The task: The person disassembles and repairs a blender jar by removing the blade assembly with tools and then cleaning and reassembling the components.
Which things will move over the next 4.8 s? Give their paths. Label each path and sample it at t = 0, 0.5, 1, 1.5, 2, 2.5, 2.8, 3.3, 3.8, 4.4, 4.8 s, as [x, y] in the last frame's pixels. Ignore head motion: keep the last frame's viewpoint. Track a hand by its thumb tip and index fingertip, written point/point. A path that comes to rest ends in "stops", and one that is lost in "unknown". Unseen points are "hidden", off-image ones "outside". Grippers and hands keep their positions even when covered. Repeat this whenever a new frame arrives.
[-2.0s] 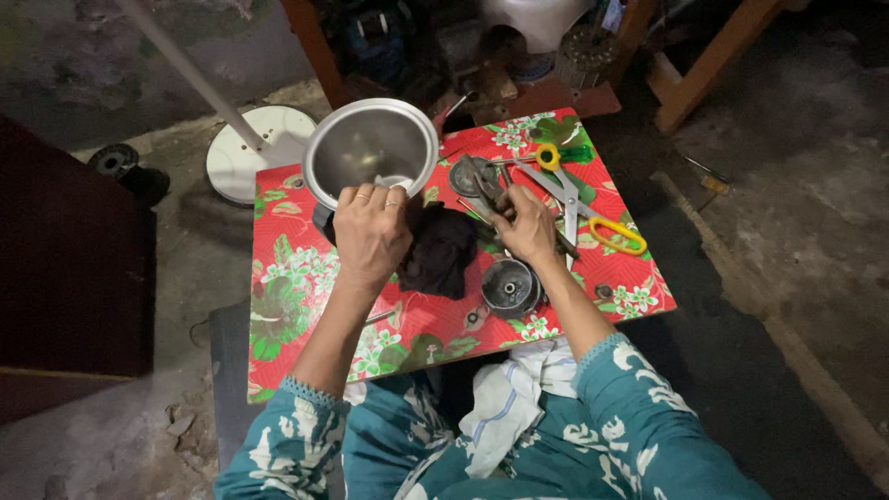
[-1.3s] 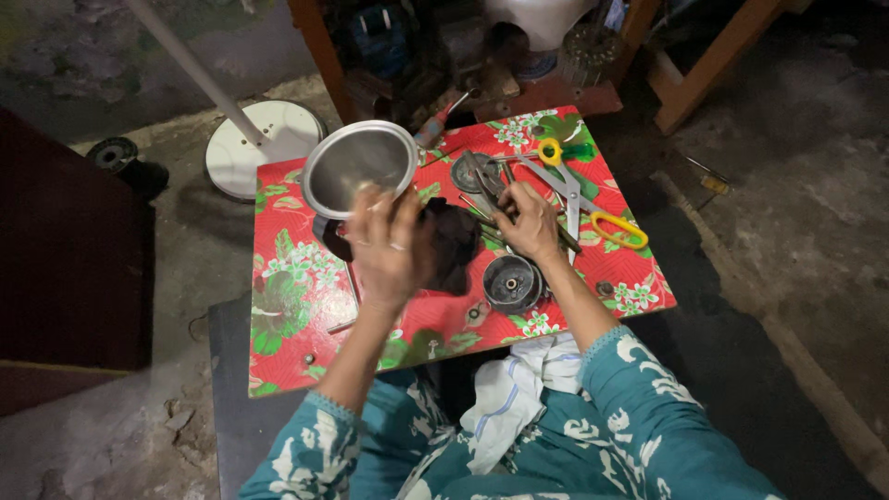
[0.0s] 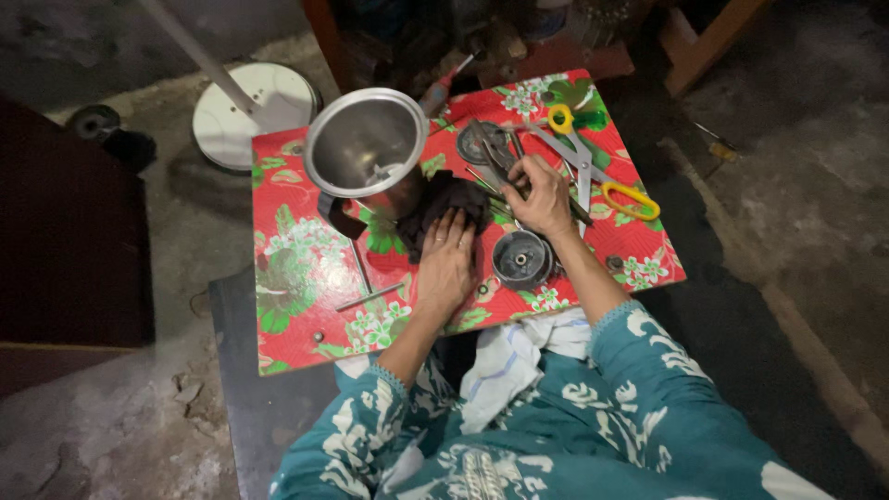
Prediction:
green-handled screwdriver: hidden hidden hidden hidden hidden hidden hidden hidden [482, 171] [458, 219] [223, 406]
round black cup-shaped housing: [522, 260] [522, 260] [517, 256] [494, 231] [491, 227] [493, 226] [492, 225] [494, 225] [488, 234] stops
left hand: [472, 258]/[471, 219] [493, 255]/[480, 218] [508, 286]/[494, 255] [487, 266]/[478, 233] [497, 259]/[476, 217] [495, 259]/[477, 217] [496, 255]/[476, 216] [496, 256]/[477, 215] [494, 252]/[464, 210] [453, 257]/[438, 241] [250, 393]/[236, 396]
right hand: [505, 187]/[516, 177] [504, 184]/[515, 176] [505, 183]/[515, 176] [510, 181]/[517, 176] [510, 190]/[513, 183] [543, 128]/[546, 115] [514, 132]/[509, 114] [493, 118]/[488, 111] [512, 114]/[513, 114] [500, 154]/[484, 164] [496, 166]/[486, 177]

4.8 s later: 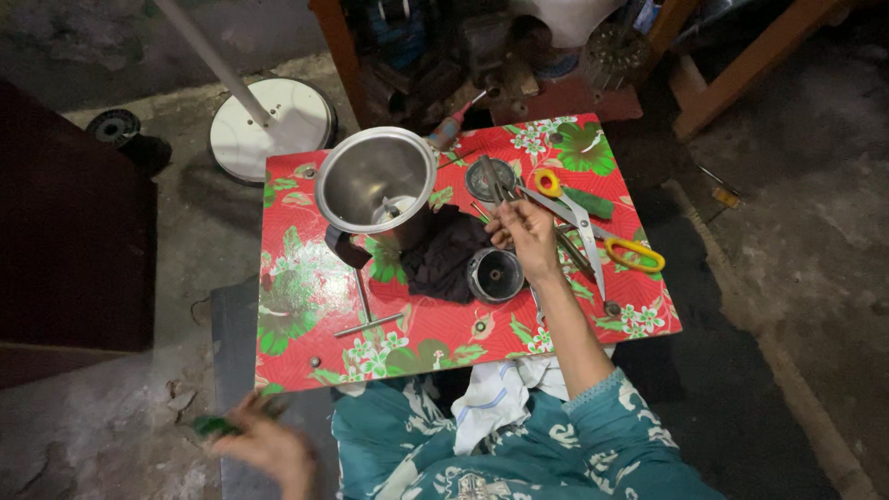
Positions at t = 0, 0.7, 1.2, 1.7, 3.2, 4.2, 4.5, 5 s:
steel blender jar: [376, 187] [376, 187] [356, 184] [338, 193] [291, 220] [339, 195] [367, 183] [370, 185]
green-handled screwdriver: [222, 424] [178, 416] stops
metal locking pliers: [503, 196] [503, 196] [512, 204] [451, 185] [386, 190] [465, 169] [506, 212] [518, 200]
left hand: [247, 410]/[232, 412] [469, 278]/[458, 245] [383, 226]/[374, 218] [376, 237]/[365, 229] [320, 252]/[301, 261] [366, 240]/[351, 236] [391, 223]/[375, 216] [395, 230]/[361, 207]
right hand: [505, 206]/[494, 215] [511, 210]/[518, 204] [520, 258]/[528, 204] [477, 208]/[466, 183] [420, 197]/[389, 178] [474, 195]/[473, 161] [510, 238]/[519, 209] [516, 218]/[528, 203]

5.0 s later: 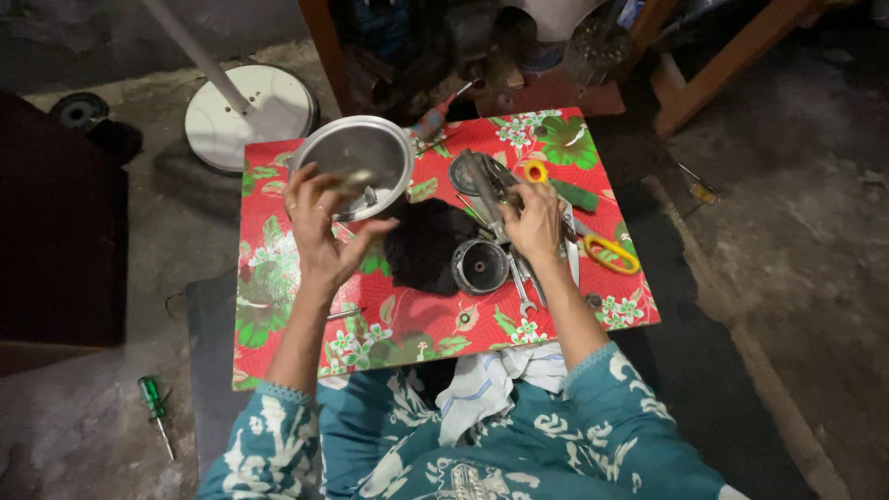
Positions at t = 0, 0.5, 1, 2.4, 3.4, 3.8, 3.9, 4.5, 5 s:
steel blender jar: [353, 171] [376, 188] [421, 244] [420, 248] [442, 189] [364, 85] [364, 100] [350, 127] [352, 122]
metal locking pliers: [503, 189] [530, 193] stops
long gray metal tool: [490, 201] [483, 195] [477, 208] [506, 214] [509, 219] [511, 221] [511, 219] [497, 219] [498, 220]
left hand: [379, 217]/[344, 194] [334, 211]/[318, 201] [379, 241]/[374, 218] [346, 249]/[365, 238] [433, 240]/[432, 242] [352, 133]/[360, 130] [346, 138]/[355, 139] [334, 158]/[342, 172] [461, 273]/[437, 259]
right hand: [501, 207]/[512, 191] [479, 217]/[486, 214] [485, 218]/[488, 209] [489, 215]/[497, 215] [490, 223]/[494, 213] [489, 218]/[494, 219] [489, 217]/[494, 218] [486, 217]/[493, 220] [422, 207]/[430, 186]

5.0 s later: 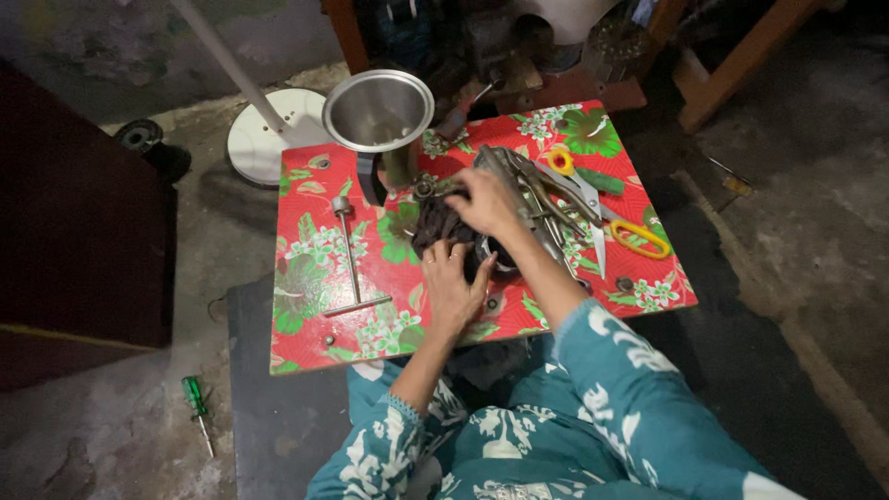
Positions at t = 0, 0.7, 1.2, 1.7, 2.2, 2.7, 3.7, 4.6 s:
round black cup-shaped housing: [497, 258] [497, 258] [497, 258] [497, 258] [497, 258] [497, 258] [522, 272] [473, 226]
small metal ring: [424, 187] [423, 186] [500, 191] [528, 203] [526, 211] [523, 212] [529, 232] [478, 230]
left hand: [492, 258]/[468, 245] [489, 264]/[467, 245] [478, 243]/[453, 222] [513, 213]/[514, 201] [512, 212]/[517, 209] [510, 212]/[514, 212] [500, 249]/[488, 242] [467, 236]/[461, 211]
right hand: [452, 199]/[460, 180] [422, 192]/[431, 177] [514, 191]/[502, 192] [545, 206]/[529, 203] [536, 211]/[528, 210] [535, 210]/[526, 206] [535, 230]/[533, 227] [475, 222]/[475, 210]

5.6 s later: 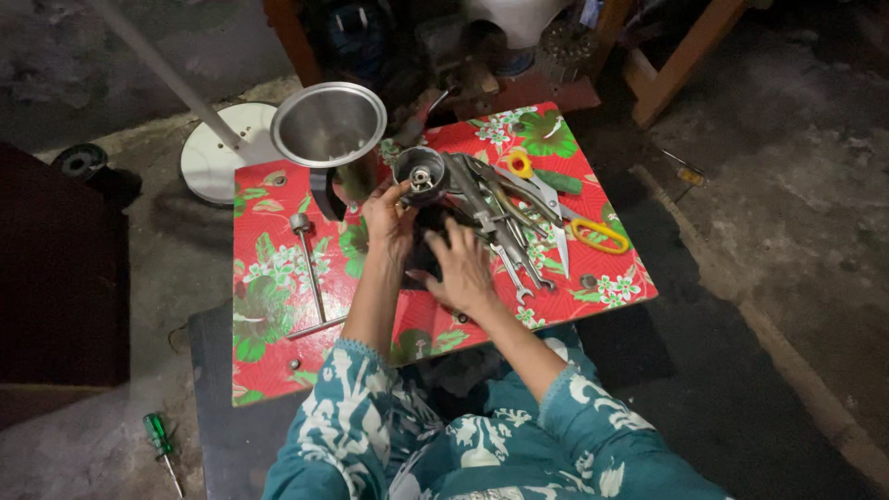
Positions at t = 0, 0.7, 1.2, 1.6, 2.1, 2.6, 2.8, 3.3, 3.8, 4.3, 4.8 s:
round black cup-shaped housing: [420, 175] [410, 183] [404, 186] [405, 185] [411, 194] [419, 215] [413, 227] [427, 231] [422, 171] [426, 172] [410, 171]
gray round disc: [451, 169] [451, 169] [439, 157] [444, 157] [455, 187] [454, 212] [448, 225] [448, 245] [429, 184] [434, 186] [423, 184]
small metal ring: [421, 178] [412, 188] [408, 192] [407, 192] [412, 202] [418, 223] [411, 233] [425, 236] [421, 177] [426, 175] hidden
left hand: [405, 183]/[402, 172] [399, 194]/[389, 180] [394, 197]/[380, 181] [392, 200]/[381, 184] [390, 206]/[389, 188] [390, 221]/[395, 201] [383, 223]/[397, 209] [403, 218]/[404, 214] [405, 165]/[400, 155] [418, 170]/[406, 163] [417, 183]/[384, 186]
right hand: [419, 269]/[431, 230] [451, 186]/[450, 172] [441, 171]/[444, 167] [443, 179]/[447, 171] [477, 181]/[472, 190] [476, 204]/[468, 210] [467, 222]/[458, 228] [465, 222]/[452, 230] [457, 232]/[451, 239] [451, 240]/[448, 241] [458, 235]/[458, 233]

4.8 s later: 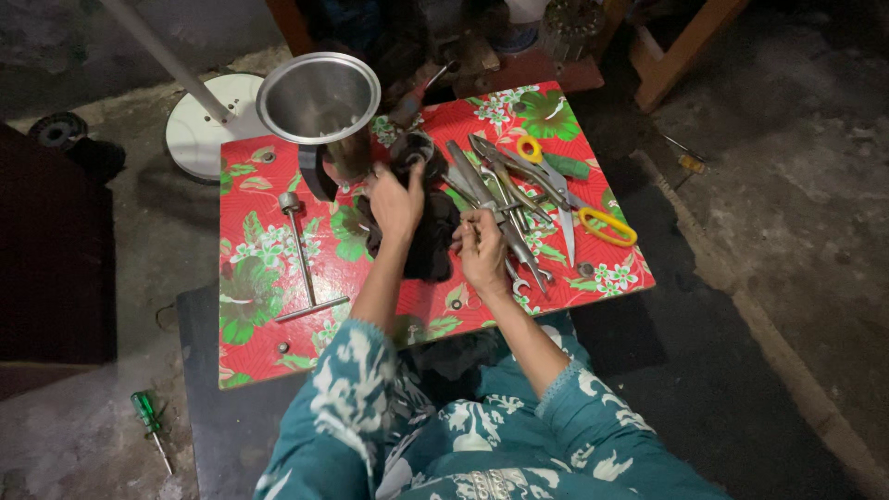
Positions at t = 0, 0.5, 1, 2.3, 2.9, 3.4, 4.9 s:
dark rag: [428, 239] [426, 246] [364, 203] [277, 251] stops
round black cup-shaped housing: [415, 154] [417, 164] [417, 164] [417, 164] [413, 177] [406, 183] [423, 171]
small metal ring: hidden hidden hidden [416, 162] [415, 184] hidden [421, 175]
small dark washer: [456, 304] [456, 304] [456, 304] [457, 297] [432, 179] hidden hidden
left hand: [422, 166]/[387, 168] [415, 225]/[410, 206] [315, 190]/[298, 173] [430, 205]/[403, 166] [422, 204]/[392, 187] [425, 209]/[386, 187] [416, 211]/[386, 189]
right hand: [464, 223]/[463, 220] [435, 239]/[446, 221] [460, 304]/[465, 285] [461, 310]/[460, 299] [428, 187]/[437, 175] [409, 185]/[409, 178] [485, 213]/[493, 205]

